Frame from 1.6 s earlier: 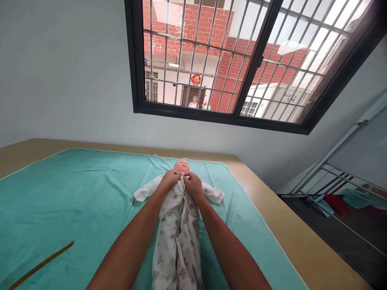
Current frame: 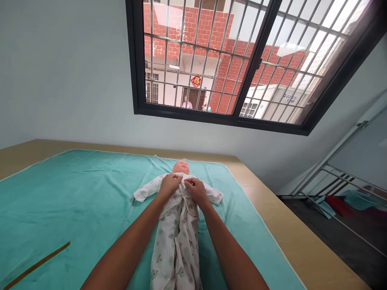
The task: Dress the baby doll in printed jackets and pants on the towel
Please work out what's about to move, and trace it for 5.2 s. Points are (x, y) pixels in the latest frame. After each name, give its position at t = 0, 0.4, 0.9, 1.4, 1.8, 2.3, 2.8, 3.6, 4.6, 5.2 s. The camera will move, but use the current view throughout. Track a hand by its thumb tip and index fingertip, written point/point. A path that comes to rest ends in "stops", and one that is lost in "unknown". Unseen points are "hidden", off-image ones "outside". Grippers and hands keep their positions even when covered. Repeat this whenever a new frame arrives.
left hand: (181, 176)/(181, 181) (180, 180)/(178, 187) (180, 180)/(180, 186) (181, 187)/(181, 185) (182, 190)/(181, 194) (179, 194)/(179, 199) (180, 195)/(180, 199) (183, 194)/(182, 197) (182, 185)/(182, 183) (157, 184)/(157, 185)
right hand: (186, 180)/(183, 181) (182, 182)/(181, 183) (182, 182)/(182, 188) (186, 192)/(185, 190) (185, 194)/(184, 193) (181, 198)/(182, 197) (184, 196)/(183, 198) (188, 193)/(185, 194) (185, 185)/(184, 183) (207, 182)/(205, 182)

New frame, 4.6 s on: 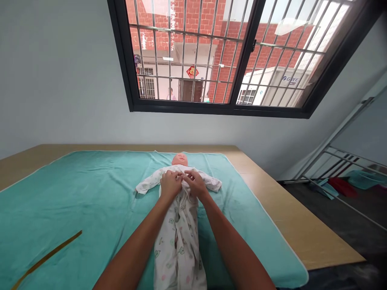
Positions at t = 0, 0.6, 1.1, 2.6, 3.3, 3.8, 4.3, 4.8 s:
baby doll: (180, 186) (180, 186) (180, 186) (181, 183) (178, 186) (174, 186) (170, 185) (177, 187)
white jacket with pale print: (180, 176) (179, 177) (177, 177) (164, 185) (169, 184) (170, 184) (192, 186) (196, 188)
left hand: (180, 176)/(181, 175) (157, 178)/(157, 179) (168, 173)/(168, 172) (144, 179)/(145, 173) (194, 177)/(195, 175) (193, 178)/(193, 170) (185, 172)/(189, 167) (199, 174)/(198, 169)
right hand: (183, 177)/(183, 174) (205, 172)/(203, 173) (184, 174)/(182, 172) (165, 174)/(165, 168) (198, 177)/(199, 176) (200, 177)/(203, 177) (211, 179)/(211, 177) (213, 181)/(213, 183)

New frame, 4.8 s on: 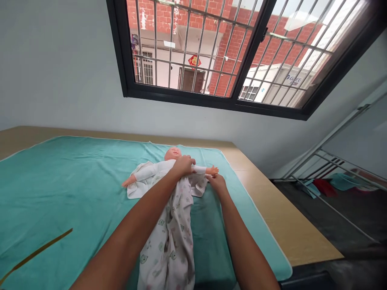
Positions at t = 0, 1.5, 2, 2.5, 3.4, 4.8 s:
white jacket with pale print: (190, 184) (142, 188) stops
white pants with pale print: (169, 235) (167, 244) (168, 262) (169, 276) outside (161, 243)
left hand: (195, 169)/(194, 164) (164, 198)/(164, 195) (165, 243)/(163, 256) (195, 243)/(188, 238) outside (145, 192)/(139, 194)
right hand: (208, 177)/(208, 178) (180, 199)/(184, 200) (175, 189)/(177, 191) (174, 190)/(172, 193) (174, 205)/(168, 209) (188, 200)/(200, 203)

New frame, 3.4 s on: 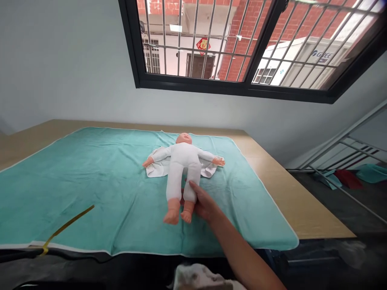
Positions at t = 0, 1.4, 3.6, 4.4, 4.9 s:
baby doll: (184, 162) (186, 156) (184, 161) (229, 170) (223, 168)
white jacket with pale print: (160, 168) (160, 168) (160, 168) (167, 159) (162, 160)
white pants with pale print: (200, 278) (182, 204) (126, 220) stops
left hand: (223, 285)/(219, 276) (168, 163)/(162, 167) (142, 173)/(146, 174) (143, 148)/(141, 147) (141, 151)/(137, 151)
right hand: (189, 181)/(184, 185) (205, 171)/(215, 174) (185, 165)/(185, 163) (238, 174)/(235, 169) (226, 167)/(234, 157)

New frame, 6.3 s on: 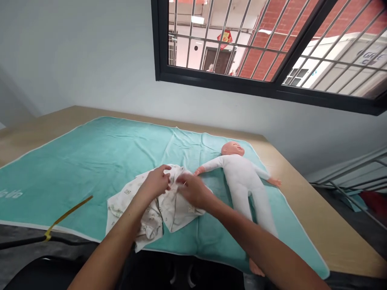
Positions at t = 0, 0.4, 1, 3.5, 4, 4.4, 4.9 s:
white jacket with pale print: (175, 200) (175, 200) (181, 171) hidden hidden hidden hidden
left hand: (169, 174)/(172, 169) (168, 174)/(163, 172) (137, 163)/(153, 152) unknown
right hand: (184, 187)/(179, 183) (184, 181)/(188, 180) (213, 164)/(219, 161) (189, 216)/(184, 211) (189, 218)/(184, 214) (193, 213)/(189, 207) (167, 172)/(175, 166)

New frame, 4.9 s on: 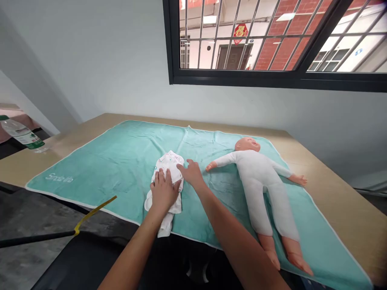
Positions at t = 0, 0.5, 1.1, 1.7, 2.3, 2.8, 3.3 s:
white jacket with teal print: (168, 179) (167, 185) (175, 177) (206, 174) (199, 165) (196, 163) (202, 167)
white pants with teal print: (164, 224) (172, 201) stops
left hand: (178, 182)/(168, 172) (164, 159)/(155, 154) (175, 145)/(177, 144) (198, 147)/(201, 148) (194, 158)/(194, 148) unknown
right hand: (179, 166)/(187, 162) (173, 160)/(167, 157) (211, 156)/(210, 147) (210, 157)/(207, 158) (198, 144)/(200, 146) (214, 142)/(208, 138) (213, 146)/(213, 146)

